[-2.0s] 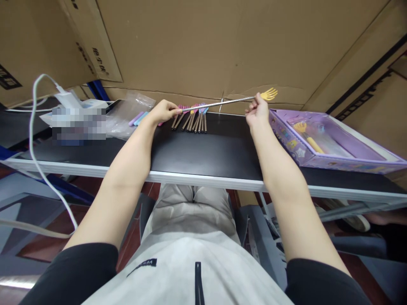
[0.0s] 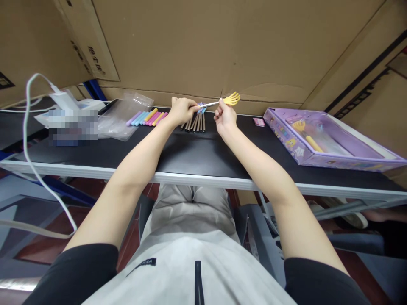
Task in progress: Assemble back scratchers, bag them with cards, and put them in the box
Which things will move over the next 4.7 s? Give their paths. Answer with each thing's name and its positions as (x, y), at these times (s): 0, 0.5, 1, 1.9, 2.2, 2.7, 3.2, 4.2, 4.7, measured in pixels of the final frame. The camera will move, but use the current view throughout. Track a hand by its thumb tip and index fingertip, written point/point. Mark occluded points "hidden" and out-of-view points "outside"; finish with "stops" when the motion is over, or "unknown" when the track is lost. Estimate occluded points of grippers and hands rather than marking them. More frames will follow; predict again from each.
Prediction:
yellow telescopic back scratcher: (209, 104) (210, 100) (215, 101) (209, 106) (204, 114) (209, 122) (227, 121) stops
left hand: (197, 107)/(197, 112) (188, 103)/(188, 109) (171, 106)/(172, 111) (205, 111)/(202, 121) (205, 113)/(203, 124) (205, 124)/(207, 128) (203, 124)/(202, 130) (202, 125)/(203, 129) (197, 120)/(197, 125)
right hand: (221, 86)/(224, 104) (232, 78)/(233, 98) (263, 76)/(257, 99) (209, 98)/(216, 107) (205, 115)/(202, 118) (204, 119)/(204, 122) (225, 122)/(225, 122) (222, 122)/(227, 122) (229, 124)/(230, 122)

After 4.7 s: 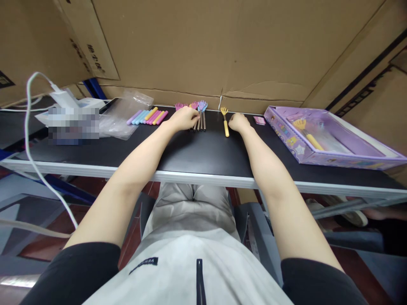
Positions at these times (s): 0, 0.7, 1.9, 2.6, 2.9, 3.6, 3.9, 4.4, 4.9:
long clear plastic bag: hidden hidden (135, 94) (184, 99) (190, 113) (177, 104) (175, 99) (180, 102) (187, 113)
left hand: (197, 119)/(197, 123) (154, 104)/(146, 95) (145, 94)/(130, 76) (188, 98)/(182, 91) (187, 98)/(180, 91) (170, 91)/(164, 84) (172, 90)/(168, 82) (167, 82)/(168, 90) (196, 109)/(186, 88)
right hand: (229, 123)/(230, 120) (229, 124)/(230, 122) (232, 115)/(231, 117) (192, 121)/(193, 116) (195, 124)/(194, 119) (201, 127)/(203, 123) (201, 114)/(206, 113) (205, 116)/(205, 114) (205, 120)/(204, 116)

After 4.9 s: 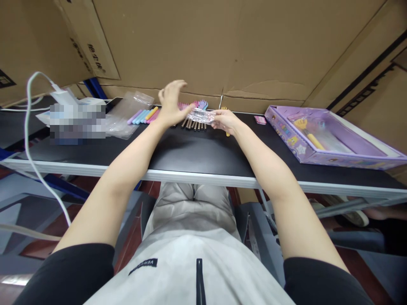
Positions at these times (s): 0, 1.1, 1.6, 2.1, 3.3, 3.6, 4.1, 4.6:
yellow telescopic back scratcher: (226, 120) (226, 120) (226, 120) (226, 120) (228, 121) (226, 118) (217, 111) (209, 115)
long clear plastic bag: (188, 113) (185, 113) (180, 112) (178, 115) (168, 115) (168, 114) (161, 111) (161, 115)
left hand: (196, 108)/(187, 88) (183, 116)/(189, 106) (177, 119)/(178, 108) (199, 124)/(202, 110) (180, 119)/(183, 119) (179, 119)/(182, 119) (174, 117)/(175, 117) (179, 120)/(179, 118)
right hand: (205, 119)/(205, 116) (207, 117)/(212, 116) (208, 119)/(215, 118) (203, 120)/(208, 118) (229, 128)/(231, 123) (233, 125)/(234, 120) (225, 110)/(230, 106) (216, 115)/(222, 111)

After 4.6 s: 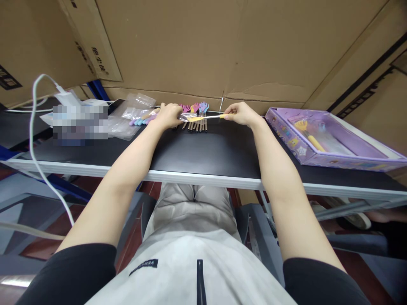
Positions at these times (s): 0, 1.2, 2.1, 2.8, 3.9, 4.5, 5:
yellow telescopic back scratcher: (210, 117) (201, 114) (196, 117) (194, 116) (183, 117) (200, 124) (207, 128)
long clear plastic bag: (163, 116) (167, 112) (178, 117) (180, 117) (182, 116) (202, 126) (207, 130)
left hand: (180, 121)/(180, 119) (181, 119)/(180, 105) (183, 120)/(184, 117) (183, 119)/(187, 119) (186, 120)/(191, 122) (201, 126)/(212, 121) (210, 130)/(220, 127)
right hand: (217, 117)/(223, 113) (215, 119)/(217, 117) (206, 122)/(212, 118) (209, 118)/(214, 116) (200, 135)/(206, 131) (207, 106)/(213, 112) (208, 115)/(207, 119)

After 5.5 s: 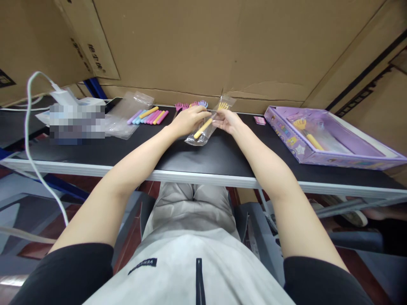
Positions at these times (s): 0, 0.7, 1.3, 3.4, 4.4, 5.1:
yellow telescopic back scratcher: (211, 121) (212, 117) (199, 119) stops
long clear plastic bag: (211, 121) (212, 118) (203, 118) stops
small pink card: (260, 120) (260, 120) (260, 120) (258, 119) hidden (236, 99)
left hand: (203, 119)/(210, 116) (199, 123)/(206, 118) (190, 121)/(196, 117) (190, 121)/(194, 120) stops
right hand: (216, 112)/(214, 111) (217, 112)/(217, 109) (219, 126)/(217, 120) (257, 122)/(257, 120) unknown

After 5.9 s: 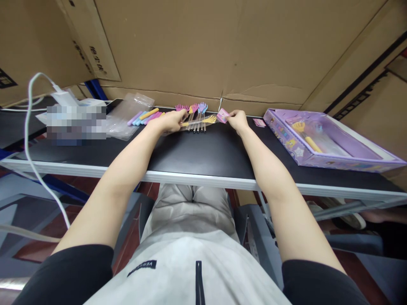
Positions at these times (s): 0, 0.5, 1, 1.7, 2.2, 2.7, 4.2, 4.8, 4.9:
yellow telescopic back scratcher: (195, 123) (188, 126) (188, 129) (179, 129) (171, 131) stops
long clear plastic bag: (196, 123) (190, 126) (189, 128) (182, 129) (175, 131) stops
small pink card: (223, 115) (220, 115) (222, 111) (222, 109) (219, 108) (217, 112) (217, 115) stops
left hand: (177, 127)/(186, 120) (172, 129)/(181, 122) (204, 120)/(208, 113) (211, 122)/(215, 117) (207, 122)/(215, 116) (209, 119)/(214, 114) (210, 116)/(212, 109) stops
right hand: (226, 119)/(226, 117) (221, 118)/(223, 115) (222, 115)/(226, 113) (223, 114)/(225, 113) (219, 111)/(223, 112) (217, 116)/(221, 114) (218, 118)/(220, 113) (218, 119)/(218, 113) (217, 119)/(217, 113)

